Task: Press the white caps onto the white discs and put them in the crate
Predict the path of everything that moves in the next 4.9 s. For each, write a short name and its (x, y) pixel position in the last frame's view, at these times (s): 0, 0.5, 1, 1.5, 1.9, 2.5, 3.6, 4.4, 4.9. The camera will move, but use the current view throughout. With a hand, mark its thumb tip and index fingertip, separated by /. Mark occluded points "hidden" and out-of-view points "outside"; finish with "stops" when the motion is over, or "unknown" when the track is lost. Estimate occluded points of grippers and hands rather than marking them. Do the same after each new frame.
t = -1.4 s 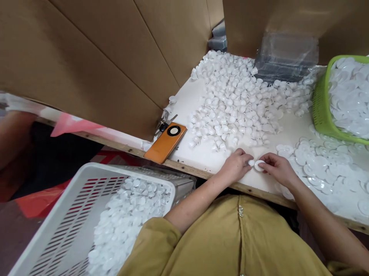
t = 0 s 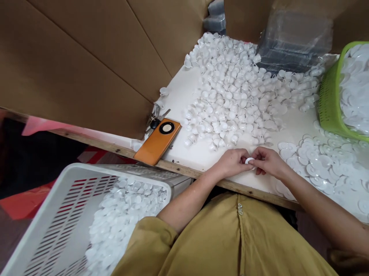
white disc: (250, 160) (249, 161) (168, 190) hidden hidden hidden hidden hidden hidden
white disc: hidden hidden hidden hidden hidden hidden hidden (276, 154) (258, 159)
left hand: (253, 167)/(249, 164) (251, 169)/(248, 160) (171, 195)/(171, 188) (233, 150)/(226, 145) (242, 165)/(243, 160) (248, 166)/(242, 165) (161, 199)/(158, 197) (241, 146)/(237, 142) unknown
right hand: (246, 161)/(254, 160) (248, 163)/(253, 159) (279, 155)/(280, 154) (282, 155)/(288, 154) (285, 157)/(291, 158) (242, 163)/(250, 163) (274, 152)/(274, 151) (272, 155)/(273, 152) (254, 161)/(259, 160)

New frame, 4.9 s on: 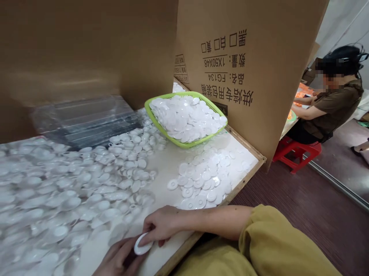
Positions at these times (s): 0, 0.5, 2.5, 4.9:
right hand: (138, 254)/(145, 242) (136, 259)/(144, 245) (174, 194)/(177, 190) (140, 251)/(147, 245)

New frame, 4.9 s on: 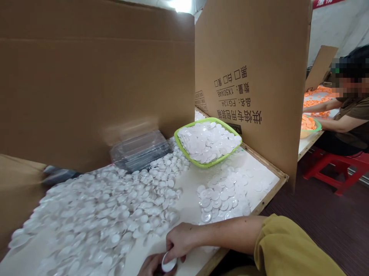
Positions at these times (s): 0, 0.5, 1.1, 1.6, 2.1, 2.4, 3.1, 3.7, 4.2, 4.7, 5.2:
white disc: (169, 262) (172, 264) (178, 265) (174, 268) (172, 272) (172, 268) outside hidden hidden hidden hidden
white disc: hidden hidden hidden hidden hidden hidden hidden hidden (178, 246) outside outside
right hand: (167, 266)/(172, 261) (170, 273)/(176, 267) (179, 264)/(183, 261) (171, 270)/(176, 261) outside/(178, 262) outside/(175, 263) (177, 251)/(182, 245) (193, 211)/(197, 210) (172, 254)/(182, 245) outside outside/(161, 266)

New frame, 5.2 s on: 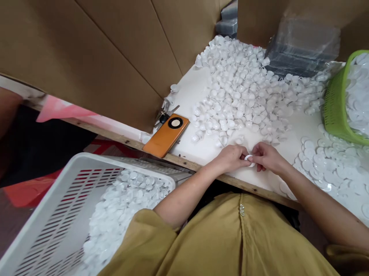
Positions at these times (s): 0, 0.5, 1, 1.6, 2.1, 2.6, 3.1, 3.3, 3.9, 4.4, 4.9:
small white cap: hidden hidden hidden (253, 147) (254, 152) (254, 156) (254, 161) hidden hidden hidden hidden
white disc: hidden hidden hidden (290, 159) (268, 161) (278, 152) (267, 160) (255, 163) (254, 159) (253, 159) (222, 166)
left hand: (251, 165)/(248, 160) (251, 166)/(251, 160) (127, 197)/(124, 196) (254, 153)/(254, 145) (250, 162)/(254, 159) (269, 164)/(262, 159) (252, 166)/(257, 161) (257, 166)/(255, 162) (255, 167)/(253, 160) (255, 167)/(256, 158) (223, 173)/(222, 163)
right hand: (246, 158)/(254, 154) (245, 161)/(252, 160) (308, 152)/(310, 153) (291, 157)/(290, 155) (268, 160)/(270, 159) (280, 150)/(278, 146) (268, 159)/(269, 159) (253, 161)/(260, 161) (251, 160)/(258, 157) (251, 161)/(257, 158) (301, 143)/(303, 138)

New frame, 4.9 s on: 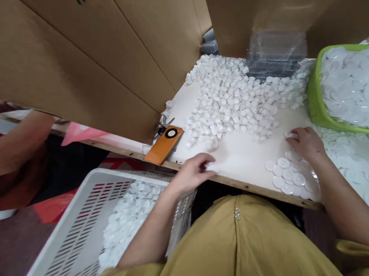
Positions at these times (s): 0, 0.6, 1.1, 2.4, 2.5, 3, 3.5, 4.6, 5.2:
white disc: (290, 136) (264, 151) (258, 158) (236, 163) (237, 161) (237, 160) (237, 157) hidden hidden
left hand: (212, 173)/(212, 164) (209, 154)/(206, 143) (231, 164)/(233, 155) (240, 165)/(240, 161) (239, 164)/(240, 160) (241, 163)/(240, 160) (238, 164)/(237, 157) unknown
right hand: (289, 137)/(292, 133) (259, 153)/(263, 152) (255, 157)/(259, 157) (233, 162)/(241, 161) (234, 159)/(242, 158) (232, 159)/(241, 158) (234, 158)/(241, 156) (285, 135)/(292, 133) (288, 134)/(288, 129)

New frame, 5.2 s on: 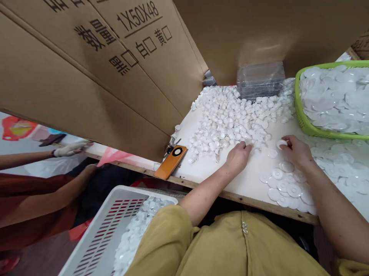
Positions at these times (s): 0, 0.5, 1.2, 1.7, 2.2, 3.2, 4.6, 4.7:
small white cap: (249, 146) (239, 168) hidden hidden hidden hidden hidden hidden
white disc: (282, 144) (264, 154) (239, 168) (237, 166) hidden hidden hidden hidden
white disc: hidden hidden hidden hidden hidden (274, 152) (237, 167) (237, 167)
left hand: (245, 155)/(250, 152) (239, 173)/(239, 167) (241, 177)/(238, 168) (239, 171)/(236, 165) (159, 208)/(159, 206) (240, 176)/(243, 167) (239, 171)/(237, 167) (239, 172)/(237, 167)
right hand: (282, 145)/(282, 140) (262, 156)/(267, 156) (237, 167)/(241, 165) (234, 168)/(240, 164) (257, 152)/(259, 152) (270, 156)/(274, 152) (236, 168)/(240, 165) (236, 168)/(240, 165)

